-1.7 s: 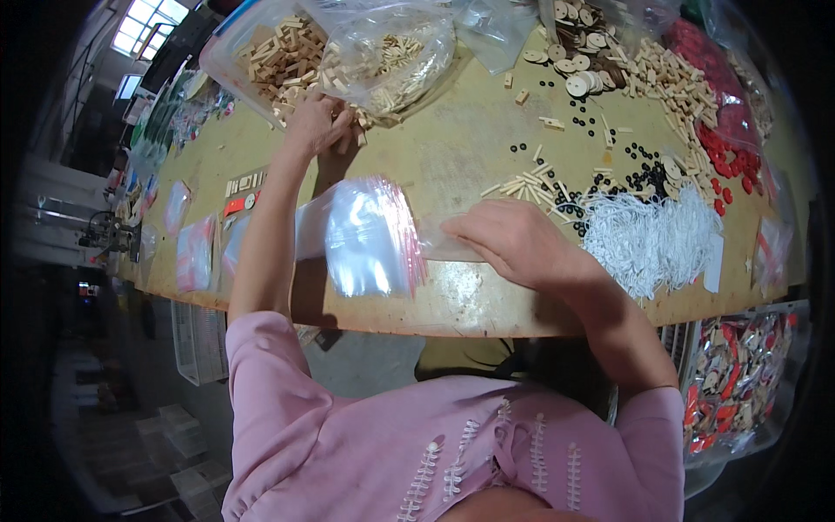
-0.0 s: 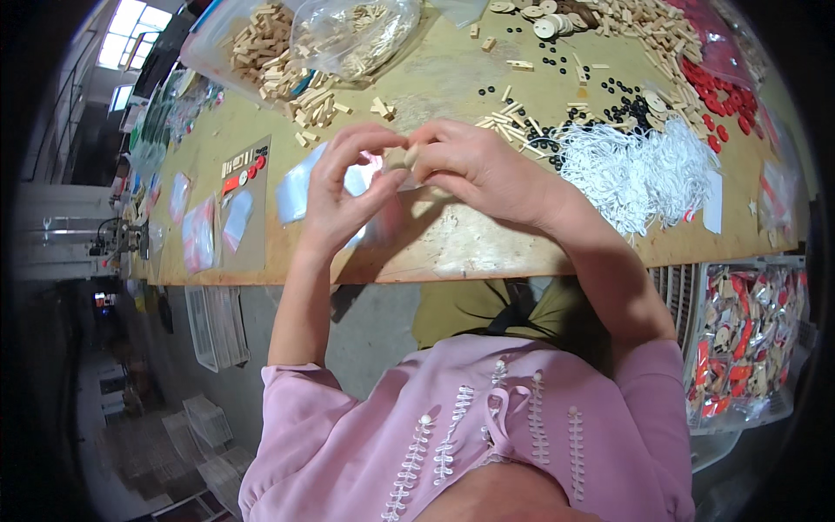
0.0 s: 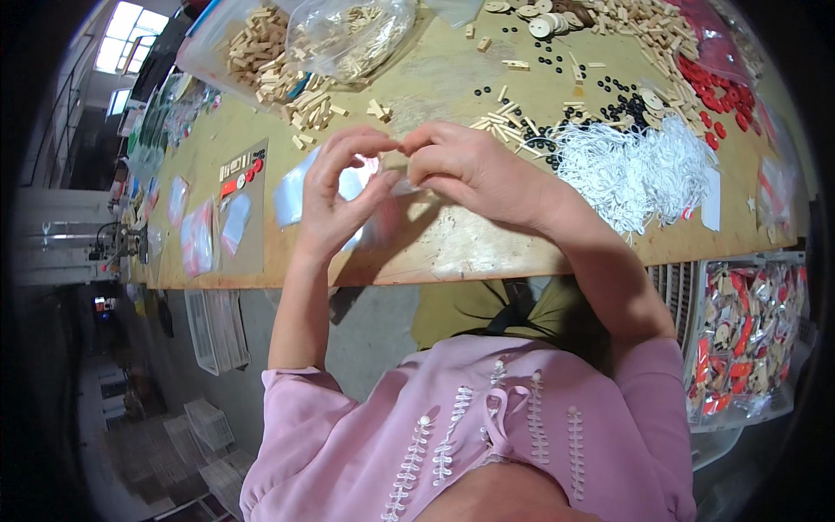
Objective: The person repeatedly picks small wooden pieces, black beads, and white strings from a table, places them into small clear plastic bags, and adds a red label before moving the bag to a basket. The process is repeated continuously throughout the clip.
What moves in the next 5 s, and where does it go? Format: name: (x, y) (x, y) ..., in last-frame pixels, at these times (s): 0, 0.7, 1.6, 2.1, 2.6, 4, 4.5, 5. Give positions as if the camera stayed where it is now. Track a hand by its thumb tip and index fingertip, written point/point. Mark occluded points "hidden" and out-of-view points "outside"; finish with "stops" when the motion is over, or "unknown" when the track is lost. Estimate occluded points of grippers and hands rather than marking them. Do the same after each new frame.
small clear zip bag: (407, 183) (427, 248) (421, 179) (418, 187) (431, 262) (494, 243) (527, 265) (540, 269)
first bunch of wooden blocks: (395, 163) (448, 260) (423, 190) (436, 232) (449, 278) (491, 264) (521, 286) (533, 294)
pair of notched wooden blocks: (478, 37) (479, 38) (412, 144) hidden hidden hidden hidden hidden
few thin wooden sticks: hidden hidden hidden hidden (475, 133) (496, 241) (526, 265) (538, 272)
left hand: (393, 175)/(389, 147) (471, 51)/(469, 41) (399, 142)/(403, 129) (401, 152)/(406, 138) (469, 130)/(464, 119) (485, 183)/(486, 180) (505, 133)/(509, 124) (482, 135)/(490, 125)
right hand: (426, 187)/(418, 182) (420, 229)/(417, 225) (434, 169)/(426, 166) (432, 186)/(423, 182) (438, 248)/(430, 241) (525, 226)/(517, 219) (552, 238)/(545, 236) (562, 245)/(559, 242)

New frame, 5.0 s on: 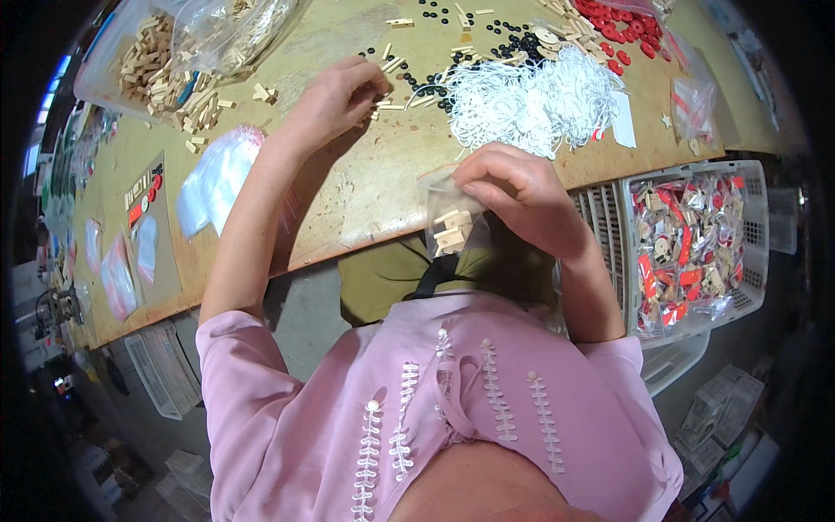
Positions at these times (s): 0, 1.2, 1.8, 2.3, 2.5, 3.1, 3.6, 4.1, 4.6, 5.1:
small clear zip bag: (453, 214) (452, 220) (454, 217) (449, 215) (444, 216) (433, 198) (401, 169) (407, 168) (426, 179) (441, 172)
first bunch of wooden blocks: (451, 240) (447, 242) (448, 240) (446, 237) (442, 239) (423, 221) (398, 195) hidden hidden hidden
few thin wooden sticks: (451, 217) (451, 223) (453, 217) (449, 217) (444, 218) (432, 201) hidden hidden hidden hidden
handful of black beads: hidden hidden hidden (383, 41) (386, 85) (380, 93) (382, 81) (391, 186) (413, 198) (426, 190)
left hand: (372, 97)/(378, 86) (419, 91)/(425, 77) (413, 100)/(414, 89) (354, 35)/(383, 38) (365, 56)/(398, 50) (333, 69)/(400, 49) (309, 21)/(438, 39) (286, 11)/(311, 4) (375, 51)/(377, 43) (391, 64)/(397, 53)
right hand: (470, 185)/(467, 182) (472, 197)/(467, 196) (476, 194)/(476, 189) (472, 195)/(471, 188) (468, 195)/(464, 190) (470, 184)/(464, 174) (425, 147)/(421, 142) (439, 160)/(435, 153) (463, 171)/(457, 165) (475, 166)/(468, 161)

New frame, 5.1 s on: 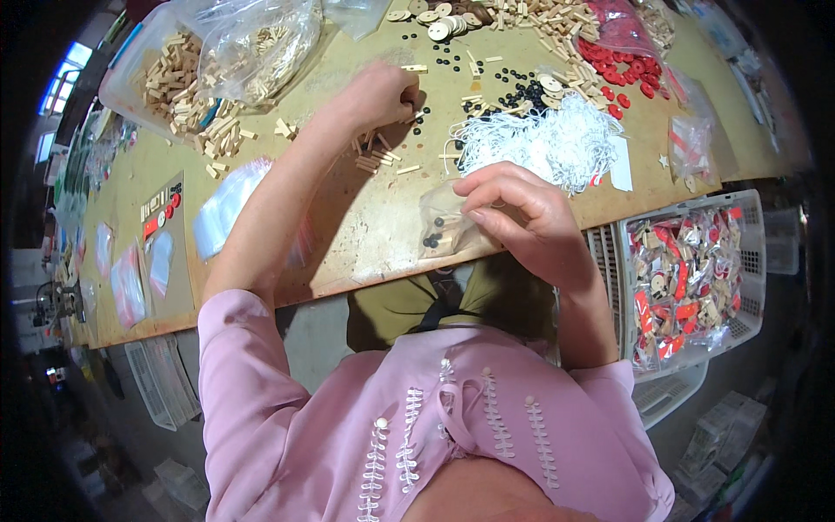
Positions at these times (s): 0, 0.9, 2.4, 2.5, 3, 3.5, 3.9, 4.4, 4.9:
small clear zip bag: (447, 219) (439, 191) (483, 205) (494, 215) (571, 208) (579, 202) (577, 204) (564, 195) (570, 200)
handful of black beads: (433, 236) (423, 213) (467, 216) (479, 222) (559, 215) (562, 214) (564, 214) hidden hidden
round wooden disc: hidden hidden (506, 177) (519, 192) (575, 205) (583, 201) (580, 205) hidden hidden
second bunch of wooden blocks: hidden hidden hidden hidden hidden (546, 49) (539, 60) (588, 162) (589, 172)
left hand: (404, 107)/(409, 97) (373, 94)/(375, 91) (494, 168)/(490, 158) (510, 186)/(513, 177) (536, 43)/(546, 38) (543, 54)/(549, 45) (538, 65)/(534, 54) (579, 169)/(581, 151) (583, 180)/(580, 168)
right hand: (478, 214)/(472, 210) (472, 181)/(469, 181) (511, 210)/(510, 202) (522, 219)/(522, 213) (595, 226)/(595, 222) (599, 220)/(598, 214) (600, 214)/(603, 213) (585, 209)/(589, 202) (582, 222)/(590, 215)

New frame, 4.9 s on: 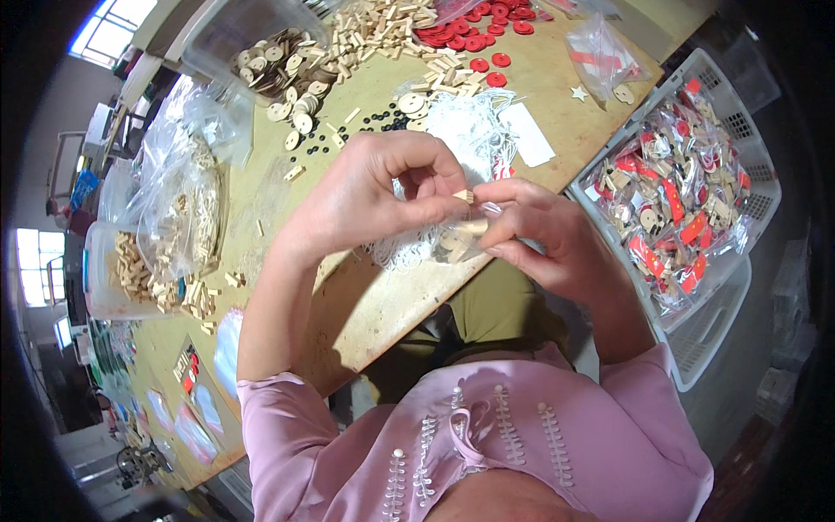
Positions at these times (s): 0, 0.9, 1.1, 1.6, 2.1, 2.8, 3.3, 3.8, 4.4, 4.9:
small clear zip bag: (465, 235) (468, 236) (466, 236) (467, 239) (450, 256) (363, 292) (351, 293) (366, 291) (363, 300) (352, 278)
handful of black beads: hidden hidden hidden hidden (439, 275) (352, 313) (348, 321) (363, 310) (354, 322) (355, 301)
second bunch of wooden blocks: (465, 197) (467, 239) (466, 240) (466, 243) hidden hidden hidden hidden hidden hidden
third bunch of wooden blocks: hidden hidden hidden (401, 69) (366, 84) (342, 240) (354, 301) (366, 279) hidden hidden
small wooden block: hidden hidden hidden hidden hidden hidden (353, 355) (309, 331) (341, 296) hidden
left hand: (461, 210)/(453, 200) (431, 64)/(435, 52) (407, 60)/(390, 57) (412, 48)/(407, 59) (361, 58)/(378, 67) (336, 264)/(335, 225) (312, 281)/(310, 255) (329, 318)/(322, 311) (338, 290)/(331, 281) (349, 283)/(340, 283)
right hand: (492, 247)/(492, 239) (498, 252)/(495, 246) (502, 252)/(496, 246) (502, 251)/(498, 245) (478, 243)/(476, 237) (388, 278)/(384, 275) (374, 273)/(369, 272) (396, 285)/(386, 282) (379, 271)/(362, 264) (502, 77)/(511, 66)

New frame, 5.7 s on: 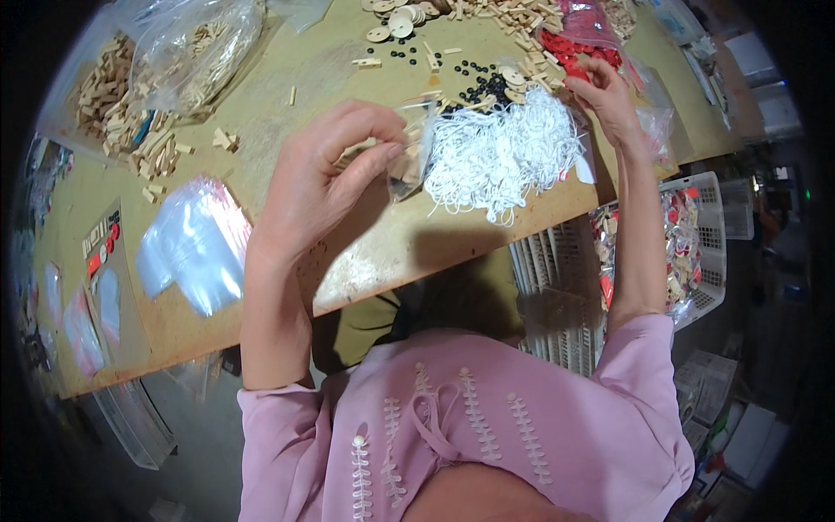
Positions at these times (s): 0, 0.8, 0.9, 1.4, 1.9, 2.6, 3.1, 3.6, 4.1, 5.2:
small clear zip bag: (410, 154) (402, 162) (401, 154) (398, 157) (405, 168) (417, 179) (421, 199) (427, 200) (418, 206) (490, 270)
handful of black beads: (398, 188) hidden hidden hidden hidden (397, 202) (401, 215) (399, 221) (398, 227) hidden
red plastic discs: (577, 74) (403, 142) (401, 133) (397, 145) (399, 158) (427, 162) hidden hidden hidden hidden
red flag label: hidden hidden hidden (579, 155) (582, 163) (610, 144) (472, 137) (447, 177) (442, 187) (491, 269)
left hand: (389, 149)/(389, 140) (385, 133)/(390, 119) (376, 127)/(381, 115) (376, 142)/(378, 130) (383, 152)/(383, 141) (405, 172)/(405, 159) (427, 194)/(429, 176) (423, 189)/(428, 176) (424, 179)/(423, 158) (378, 153)/(378, 144)
right hand: (567, 77)/(572, 66) (468, 103)/(454, 80) (484, 89)/(470, 67) (590, 164)/(591, 148) (585, 184)/(587, 168) (628, 147)/(625, 140) (525, 103)/(503, 85) (465, 152)/(451, 152) (448, 188)/(448, 159) (510, 274)/(512, 267)

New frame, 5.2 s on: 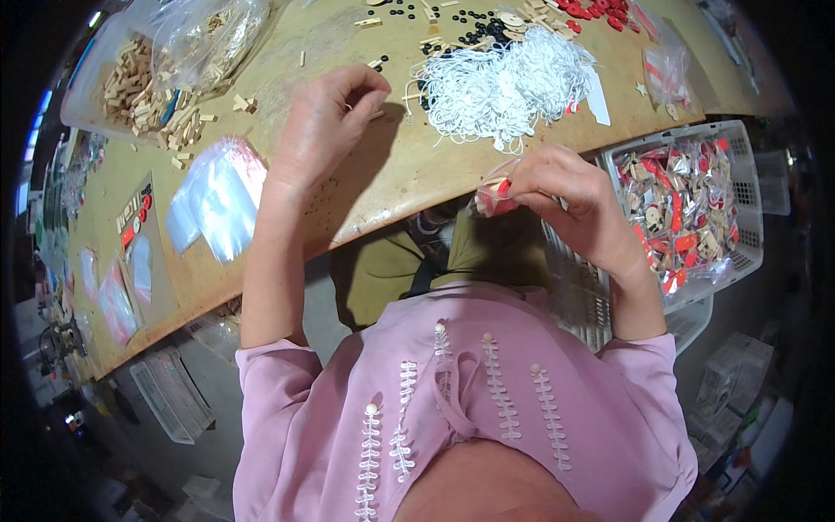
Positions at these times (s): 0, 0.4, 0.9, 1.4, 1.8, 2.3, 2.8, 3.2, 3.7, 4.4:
small clear zip bag: (496, 194) (496, 196) (493, 187) (430, 216) (400, 228) (394, 199) (402, 196) (420, 192) (438, 217) (640, 158)
red flag label: (497, 194) (499, 194) (496, 192) (444, 213) (402, 231) (399, 214) (401, 203) (418, 200) (438, 224) (636, 160)
knotted white string: hidden (449, 62) (423, 10) (444, 183) (406, 211) (393, 187) (418, 178) (432, 173) (445, 204) hidden
left hand: (378, 94)/(379, 87) (436, 66)/(432, 58) (397, 10)/outside (418, 180)/(435, 168) (399, 247)/(387, 222) (372, 215)/(363, 164) (372, 184)/(379, 179) (390, 182)/(394, 175) (401, 228)/(396, 225) (379, 202)/(374, 212)
right hand: (518, 198)/(518, 190) (517, 208)/(516, 202) (516, 195)/(511, 186) (461, 203)/(450, 199) (427, 233)/(407, 232) (419, 198)/(411, 194) (428, 172)/(419, 160) (444, 159)/(434, 160) (458, 193)/(456, 187) (666, 163)/(666, 149)

